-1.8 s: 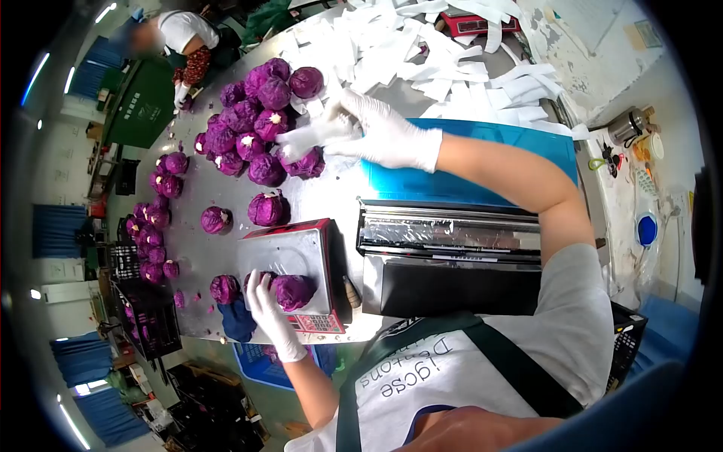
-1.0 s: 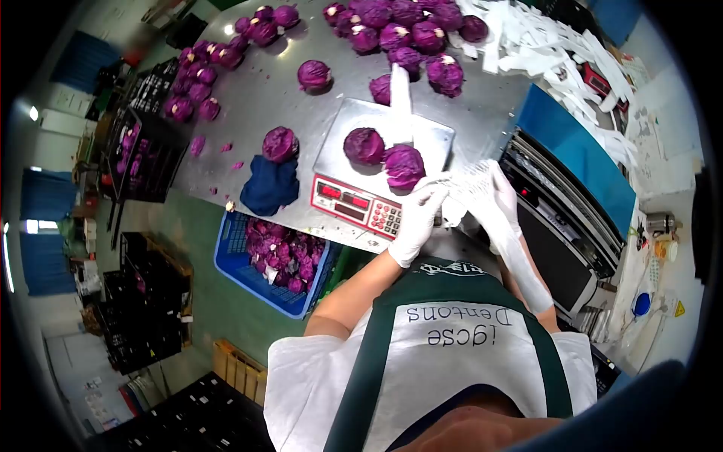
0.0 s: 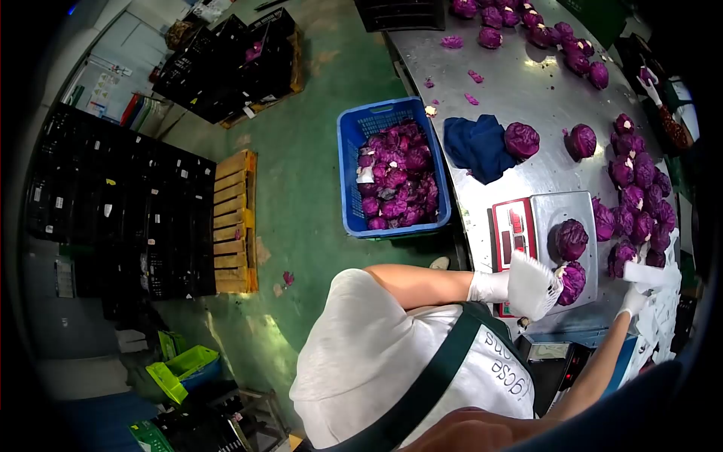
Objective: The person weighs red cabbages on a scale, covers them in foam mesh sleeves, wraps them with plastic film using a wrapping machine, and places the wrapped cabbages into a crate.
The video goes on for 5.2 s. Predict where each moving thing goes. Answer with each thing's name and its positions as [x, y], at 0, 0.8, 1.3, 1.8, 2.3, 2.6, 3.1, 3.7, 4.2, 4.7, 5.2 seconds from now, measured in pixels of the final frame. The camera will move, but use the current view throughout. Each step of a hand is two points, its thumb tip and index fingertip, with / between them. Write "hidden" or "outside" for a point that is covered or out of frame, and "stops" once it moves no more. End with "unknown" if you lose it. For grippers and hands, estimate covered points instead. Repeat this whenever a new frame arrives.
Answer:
small red cabbage: [571, 238] [571, 238] [571, 238] [553, 244] [506, 283] [563, 238] [566, 237] [624, 384] [607, 421] stops
red cabbage: [568, 282] [568, 282] [568, 282] [550, 283] [509, 321] [567, 272] [569, 270] [603, 394] [592, 418] stops
white foam mesh sleeve: [533, 285] [566, 328] [543, 322] [554, 263] [510, 301] [565, 254] [566, 253] [613, 388] [600, 418] stops
clear plastic film sheet: hidden hidden hidden hidden hidden hidden hidden hidden hidden [575, 418] [595, 412]
left hand: [539, 299]/[551, 291] [561, 304]/[567, 320] [538, 299]/[544, 302] [569, 213]/[567, 215] [511, 274]/[533, 275] [541, 243]/[547, 250] [563, 211]/[563, 204] [633, 380]/[640, 371] [623, 403]/[630, 396] [587, 386]/[586, 389] [610, 401]/[619, 401]
right hand: [636, 283]/[644, 286] [585, 337]/[581, 319] [567, 351]/[566, 335] [573, 299]/[574, 291] [542, 324]/[546, 308] [550, 288]/[548, 279] [569, 286]/[580, 282] [599, 399]/[602, 404] [569, 447]/[569, 444] outside/[549, 451] [589, 427]/[604, 426]

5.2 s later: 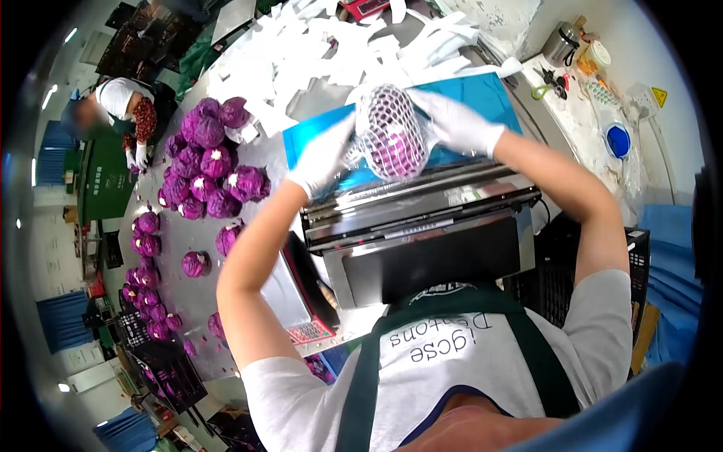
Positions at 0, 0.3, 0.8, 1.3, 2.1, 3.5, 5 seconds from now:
small red cabbage: [386, 110] [384, 106] [427, 310] [430, 313] [425, 331] [477, 406] hidden
red cabbage: [395, 149] [396, 145] [425, 267] [414, 289] [420, 292] [455, 372] hidden
white foam mesh sleeve: [391, 132] [391, 131] [426, 286] [421, 298] [423, 311] [463, 391] hidden
clear plastic film sheet: [391, 147] [394, 153] [428, 271] [425, 292] [430, 311] [462, 389] hidden
left hand: [357, 139]/[354, 107] [378, 142]/[362, 107] [401, 295]/[413, 292] [369, 320]/[391, 313] [406, 308]/[414, 308] [441, 391]/[459, 361] [210, 306]/[206, 298]
right hand: [427, 121]/[412, 88] [408, 153]/[401, 92] [453, 292]/[445, 296] [485, 304]/[476, 294] [478, 295]/[472, 300] [462, 363]/[444, 361] [224, 240]/[219, 216]

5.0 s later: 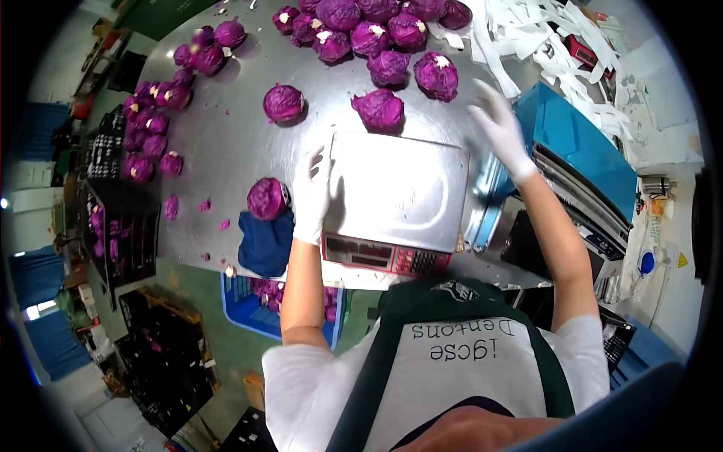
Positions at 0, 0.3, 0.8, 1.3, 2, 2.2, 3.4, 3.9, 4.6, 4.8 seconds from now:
large red cabbage: [389, 68] [384, 65] [388, 108] [421, 175] [403, 194] [401, 194] [404, 193] [404, 193] [403, 203] [405, 195]
red cabbage: [338, 12] [338, 12] [333, 6] [324, 42] [338, 109] [326, 111] stops
white foam mesh sleeve: hidden hidden hidden hidden hidden hidden hidden [467, 63] [543, 215] [455, 331]
left hand: [329, 162]/[322, 148] [312, 136]/[309, 126] [347, 4]/[309, 10] [319, 40]/[311, 33] [330, 80]/[308, 68] [317, 32]/[298, 32] [352, 198]/[331, 185] [340, 228]/[322, 219] [417, 292]/[400, 262] [407, 325]/[386, 296]
right hand: [475, 109]/[480, 83] [373, 63]/[399, 47] [394, 103]/[394, 82] [424, 196]/[429, 146] [413, 219]/[430, 164] [433, 195]/[438, 163] [467, 85]/[469, 83] [472, 74]/[458, 64] [505, 197]/[485, 194] [404, 301]/[396, 293]

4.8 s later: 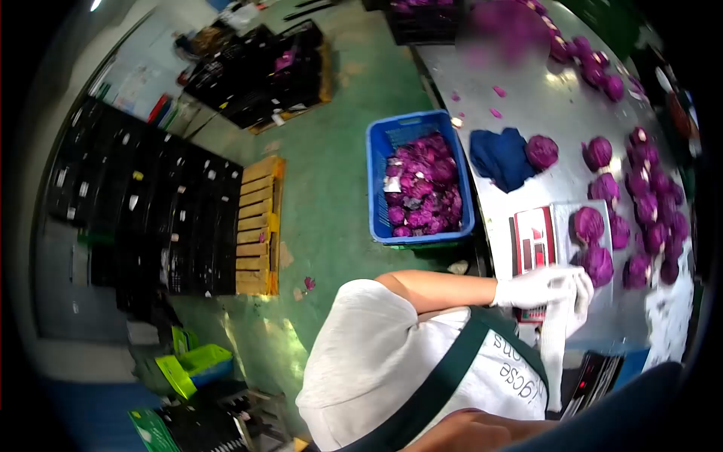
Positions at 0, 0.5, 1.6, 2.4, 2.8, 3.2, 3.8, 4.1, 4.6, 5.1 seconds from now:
large red cabbage: [595, 266] [595, 266] [595, 266] [586, 269] [531, 324] [544, 324] [578, 293] [591, 281] [580, 273] [621, 396]
small red cabbage: [587, 225] [587, 225] [587, 225] [583, 233] [528, 274] [542, 273] [578, 251] [593, 242] [587, 234] [643, 390]
white foam mesh sleeve: [555, 339] [561, 384] [561, 311] [589, 252] [538, 300] [547, 300] [581, 275] [596, 267] [584, 263] [627, 399]
left hand: [564, 295]/[581, 269] [561, 294]/[562, 299] [574, 275]/[583, 286] [599, 216]/[594, 215] [543, 252]/[537, 265] [550, 264]/[554, 268] [557, 251]/[567, 259] [579, 233]/[583, 249] [580, 230]/[588, 217] [650, 388]/[656, 381]
right hand: [567, 287]/[573, 278] [583, 319]/[585, 311] [548, 326]/[543, 314] [607, 280]/[603, 278] [572, 323]/[564, 308] [575, 331]/[572, 314] [567, 308]/[575, 301] [582, 309]/[576, 293] [577, 303]/[595, 290] [608, 402]/[613, 416]

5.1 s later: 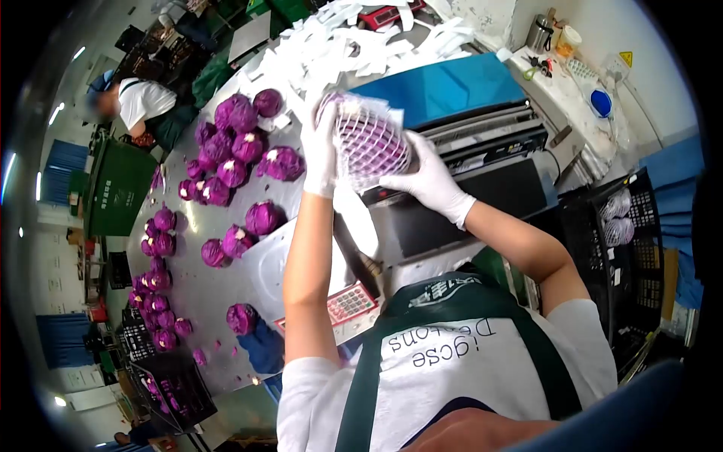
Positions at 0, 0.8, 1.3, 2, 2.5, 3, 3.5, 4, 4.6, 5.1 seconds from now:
large red cabbage: [371, 149] [429, 85] [429, 85] [424, 82] [469, 190] [460, 218] [448, 213] [464, 234] [445, 309] [425, 323]
small red cabbage: [342, 116] [413, 66] [413, 66] [407, 63] [486, 227] [464, 248] [464, 256] [474, 272] [482, 298] [468, 309]
white foam mesh sleeve: [365, 140] [424, 80] [424, 80] [419, 77] [475, 203] [461, 226] [455, 230] [468, 251] [455, 306] [439, 318]
clear plastic film sheet: hidden [440, 126] [461, 118] [422, 81] [465, 187] [463, 219] [450, 228] [472, 249] [461, 301] [439, 320]
left hand: [332, 107]/[325, 94] [373, 144]/[386, 133] [400, 145]/[402, 150] [422, 92]/[394, 64] [449, 214]/[461, 223] [423, 257]/[437, 259] [349, 246]/[367, 246] [463, 254]/[471, 255] [478, 281]/[492, 271] [424, 323]/[449, 312]
right hand: [382, 181]/[400, 131] [494, 112]/[488, 111] [528, 117]/[525, 120] [431, 79]/[415, 43] [504, 193]/[492, 214] [512, 204]/[505, 223] [547, 186]/[539, 193] [515, 238]/[512, 246] [491, 319]/[481, 321] [415, 291]/[420, 290]

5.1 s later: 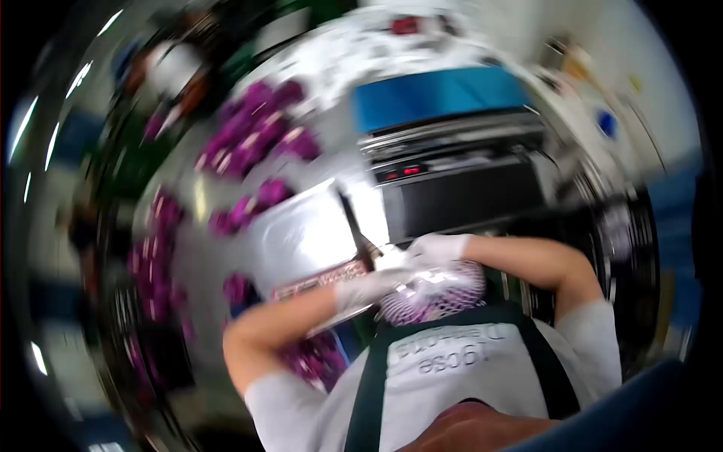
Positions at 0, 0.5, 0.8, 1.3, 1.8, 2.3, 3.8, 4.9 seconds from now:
large red cabbage: [418, 296] [556, 284] [629, 283] [618, 278] hidden hidden hidden hidden
small red cabbage: [461, 286] [526, 314] [632, 251] hidden hidden hidden hidden hidden
white foam mesh sleeve: [433, 293] [560, 300] [638, 270] [617, 276] hidden hidden hidden hidden
clear plastic film sheet: [433, 293] [533, 296] [631, 268] [617, 276] hidden hidden hidden hidden
red cabbage: hidden hidden hidden hidden hidden [222, 137] [221, 128] [241, 142]
small red cabbage: [217, 162] [217, 162] [217, 162] [217, 162] [217, 162] [217, 162] [217, 162] [219, 197]
left hand: [419, 279]/[443, 280] [548, 269]/[550, 233] [577, 257]/[578, 249] [519, 266]/[518, 255] [298, 272]/[299, 261] [252, 259]/[243, 254] [208, 177]/[204, 184] [219, 199]/[207, 191]
right hand: [412, 267]/[416, 269] [529, 258]/[504, 262] [643, 263]/[631, 250] [627, 265]/[627, 266] [518, 173]/[527, 153] [322, 218]/[335, 195] [234, 133]/[239, 112] [248, 163]/[253, 157]

